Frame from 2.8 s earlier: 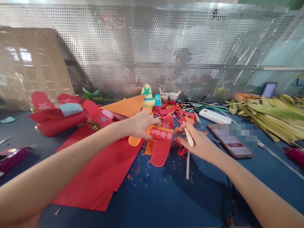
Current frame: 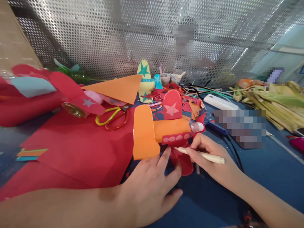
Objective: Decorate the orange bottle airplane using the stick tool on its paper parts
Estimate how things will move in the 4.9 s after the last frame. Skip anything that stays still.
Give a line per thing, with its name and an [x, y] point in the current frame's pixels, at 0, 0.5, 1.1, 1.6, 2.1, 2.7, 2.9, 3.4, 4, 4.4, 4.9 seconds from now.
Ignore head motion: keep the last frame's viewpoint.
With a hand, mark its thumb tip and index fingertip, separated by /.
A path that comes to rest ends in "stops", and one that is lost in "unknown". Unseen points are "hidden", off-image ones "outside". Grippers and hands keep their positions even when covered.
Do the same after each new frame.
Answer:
cream marker pen: [199, 155] [202, 155] [210, 152] [210, 163] [206, 160] [203, 154] [204, 155] [211, 158] [218, 160] [216, 159] [207, 157]
right hand: [186, 148]/[195, 156] [189, 148]/[198, 155] [198, 144]/[207, 152] [196, 153]/[206, 163] [194, 152]/[203, 161] [190, 147]/[198, 155] [189, 146]/[198, 155] [198, 149]/[208, 158] [204, 152]/[215, 161] [202, 151]/[212, 160] [194, 149]/[202, 157]

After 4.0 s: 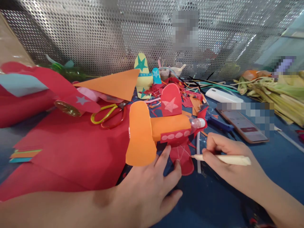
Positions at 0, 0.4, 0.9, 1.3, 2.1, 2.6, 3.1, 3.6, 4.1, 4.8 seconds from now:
cream marker pen: [220, 159] [219, 159] [209, 156] [201, 154] [211, 146] [205, 143] [205, 143] [204, 144] stops
left hand: [175, 190]/[178, 166] [175, 191]/[178, 167] [176, 190]/[179, 167] [177, 190]/[179, 166] [176, 188]/[178, 164] [174, 186]/[181, 164] [175, 187]/[180, 166] [174, 187]/[180, 167] [172, 188]/[180, 167] [166, 192]/[178, 166]
right hand: [205, 150]/[218, 160] [203, 149]/[215, 159] [194, 147]/[204, 156] [187, 147]/[197, 154] [196, 143]/[203, 145] [192, 138]/[198, 143] [192, 138]/[199, 144] [191, 139]/[198, 144] [191, 140]/[199, 145] [192, 141]/[200, 147]

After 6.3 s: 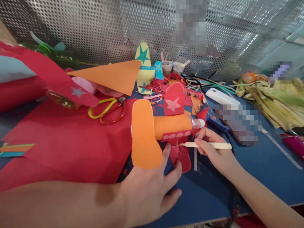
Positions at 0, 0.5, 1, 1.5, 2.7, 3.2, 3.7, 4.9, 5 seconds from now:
cream marker pen: [206, 145] [203, 145] [203, 146] [203, 146] [202, 145] [204, 144] [205, 145] [214, 149] [214, 150]
left hand: [177, 190]/[179, 165] [177, 189]/[179, 164] [178, 191]/[179, 165] [177, 190]/[179, 164] [173, 185]/[177, 163] stops

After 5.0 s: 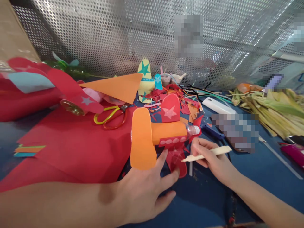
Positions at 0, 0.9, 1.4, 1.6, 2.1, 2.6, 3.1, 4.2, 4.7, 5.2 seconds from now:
cream marker pen: [207, 154] [195, 154] [195, 154] [195, 153] [196, 154] [196, 153] [195, 154] [197, 154] stops
right hand: [191, 142]/[196, 157] [185, 148]/[193, 154] [185, 148]/[193, 155] [185, 149]/[192, 155] [185, 148]/[191, 154] [187, 148]/[193, 155] stops

